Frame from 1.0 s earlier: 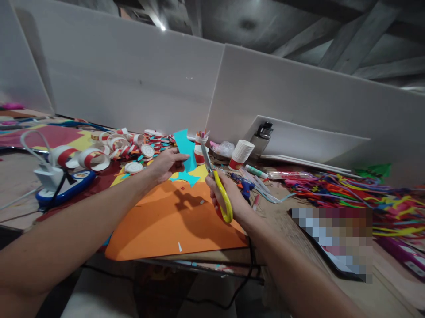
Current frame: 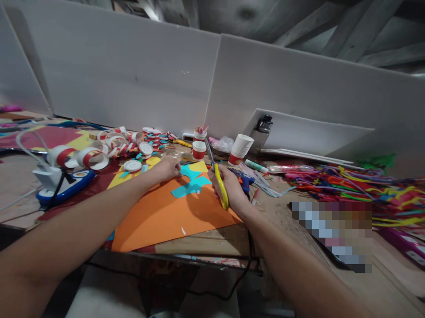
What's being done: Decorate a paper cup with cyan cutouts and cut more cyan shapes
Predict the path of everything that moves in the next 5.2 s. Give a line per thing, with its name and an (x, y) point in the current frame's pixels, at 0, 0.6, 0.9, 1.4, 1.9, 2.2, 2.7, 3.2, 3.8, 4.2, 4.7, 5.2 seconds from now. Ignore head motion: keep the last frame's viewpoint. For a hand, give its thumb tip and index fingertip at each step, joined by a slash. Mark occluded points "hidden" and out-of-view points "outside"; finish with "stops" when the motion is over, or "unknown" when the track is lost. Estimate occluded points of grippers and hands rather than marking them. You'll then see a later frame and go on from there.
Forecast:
yellow-handled scissors: (216, 172) (216, 172) (221, 170) (230, 166) (229, 166) (226, 168) (224, 168) (219, 168) (226, 163) (212, 174) stops
cyan paper cutout piece: (189, 173) (188, 170) (193, 155) (198, 183) (198, 183) (196, 182) (196, 181) (200, 174) (205, 164) (181, 139) stops
left hand: (180, 175)/(180, 174) (178, 170)/(178, 174) (185, 157)/(185, 158) (195, 162)/(200, 159) (197, 176)/(196, 174) (191, 185)/(195, 173) (191, 185)/(190, 176) (199, 167)/(194, 166) (206, 165)/(201, 167) (187, 139)/(183, 140) (191, 140)/(189, 143) (190, 141)/(189, 142)
right hand: (207, 175)/(209, 174) (205, 174)/(208, 173) (211, 166)/(214, 168) (215, 168)/(220, 166) (215, 167)/(224, 162) (211, 171)/(220, 164) (210, 173)/(218, 165) (205, 174)/(212, 164) (212, 170)/(218, 159) (202, 177)/(204, 174) (198, 177)/(201, 180) (198, 177)/(201, 180)

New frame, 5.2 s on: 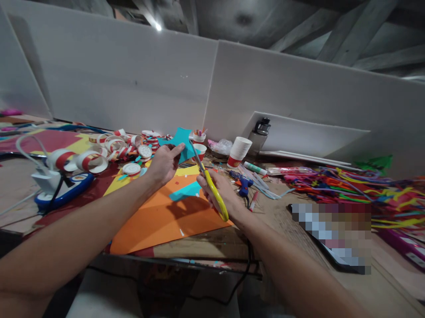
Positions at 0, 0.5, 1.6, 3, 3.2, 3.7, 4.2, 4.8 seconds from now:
yellow-handled scissors: (207, 178) (208, 178) (210, 177) (237, 166) (231, 167) (208, 178) stops
cyan paper cutout piece: (181, 144) (184, 147) (191, 153) (209, 160) (203, 162) (179, 143) stops
left hand: (189, 144)/(187, 145) (191, 147)/(189, 148) (195, 154)/(196, 152) (201, 163)/(200, 160) (207, 168)/(206, 166) (186, 147)/(184, 148) (187, 148)/(187, 147) (186, 149)/(184, 149)
right hand: (196, 179)/(200, 183) (196, 181)/(200, 183) (199, 178)/(201, 181) (216, 165)/(227, 161) (213, 166)/(223, 162) (197, 177)/(199, 177) (198, 174)/(200, 183) (198, 174)/(202, 183)

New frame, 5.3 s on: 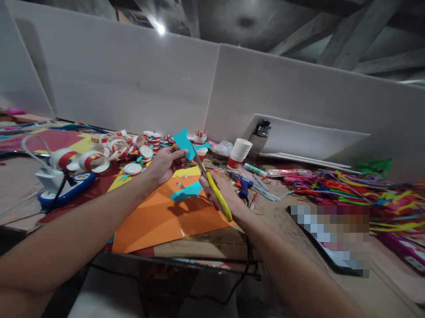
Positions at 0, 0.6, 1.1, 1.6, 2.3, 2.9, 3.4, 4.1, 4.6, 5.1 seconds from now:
yellow-handled scissors: (209, 179) (208, 179) (210, 177) (210, 178) (208, 179) (207, 180) (206, 181) hidden hidden (214, 199)
cyan paper cutout piece: (186, 145) (187, 146) (187, 147) (189, 148) (189, 148) (189, 155) (191, 158) (191, 155) (190, 155) (197, 165)
left hand: (189, 152)/(182, 152) (190, 154)/(185, 154) (189, 154)/(185, 152) (192, 156)/(189, 154) (192, 156)/(190, 153) (191, 151)/(190, 154) (193, 154)/(192, 157) (192, 152)/(190, 154) (193, 156)/(189, 157) (199, 166)/(197, 164)

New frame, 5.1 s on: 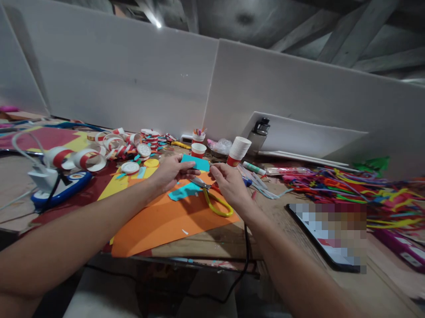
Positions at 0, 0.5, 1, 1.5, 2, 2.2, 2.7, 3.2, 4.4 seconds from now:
cyan paper cutout piece: (196, 163) (203, 172) (202, 177) (201, 177) (202, 169) (203, 169) (205, 169) stops
left hand: (197, 165)/(195, 162) (203, 172)/(200, 171) (204, 176)/(201, 173) (202, 175)/(197, 173) (203, 171)/(202, 163) (205, 176)/(202, 168) (206, 175)/(202, 172) (206, 173)/(201, 172) (208, 173)/(195, 174)
right hand: (211, 170)/(208, 174) (207, 172)/(207, 173) (205, 176)/(204, 175) (204, 176)/(204, 170) (208, 173)/(208, 170) (209, 173)/(210, 170) (208, 175)/(210, 174) (208, 173)/(213, 175) (213, 171)/(220, 178)

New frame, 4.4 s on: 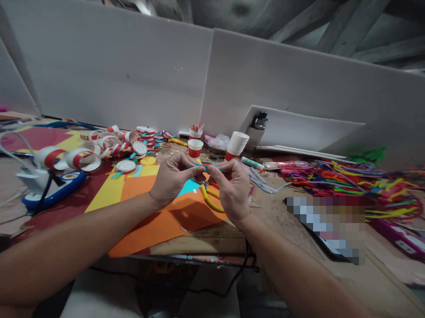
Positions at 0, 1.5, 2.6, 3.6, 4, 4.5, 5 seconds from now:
yellow-handled scissors: (209, 193) (209, 193) (209, 193) (207, 188) (207, 187) (210, 173) (212, 169)
cyan paper cutout piece: (205, 165) (198, 164) (203, 179) (189, 169) (185, 166) (186, 157) (178, 152)
left hand: (205, 169)/(192, 170) (203, 165)/(200, 163) (206, 181)/(202, 185) (195, 161)/(191, 169) (195, 157)/(191, 161) (191, 155)/(189, 158) (185, 148)/(183, 151)
right hand: (210, 166)/(217, 173) (207, 166)/(214, 165) (210, 170)/(211, 161) unknown

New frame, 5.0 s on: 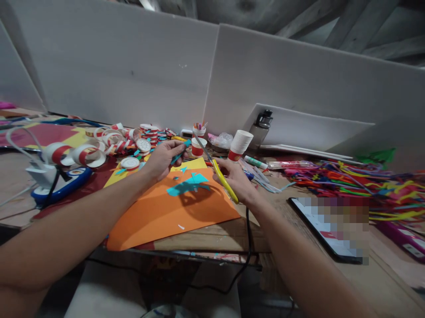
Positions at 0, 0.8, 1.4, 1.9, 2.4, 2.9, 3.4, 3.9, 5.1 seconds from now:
yellow-handled scissors: (216, 167) (213, 172) (213, 173) (213, 171) (215, 184) (219, 192) stops
cyan paper cutout piece: (182, 149) (187, 152) (187, 153) (188, 156) (195, 165) (202, 170) (204, 171) (204, 173) (202, 162)
left hand: (189, 145)/(187, 149) (193, 150)/(189, 154) (193, 151)/(190, 154) (194, 155)/(192, 157) (200, 169)/(199, 166) (204, 175)/(202, 179) (204, 174)/(200, 182) (203, 176)/(199, 184) (207, 163)/(202, 164)
right hand: (214, 177)/(203, 163) (212, 179)/(202, 176) (210, 180)/(201, 176) (214, 180)/(206, 177) (216, 182)/(214, 175) (208, 172)/(209, 165) (208, 173)/(206, 168) (207, 175)/(208, 172) (207, 171)/(211, 176)

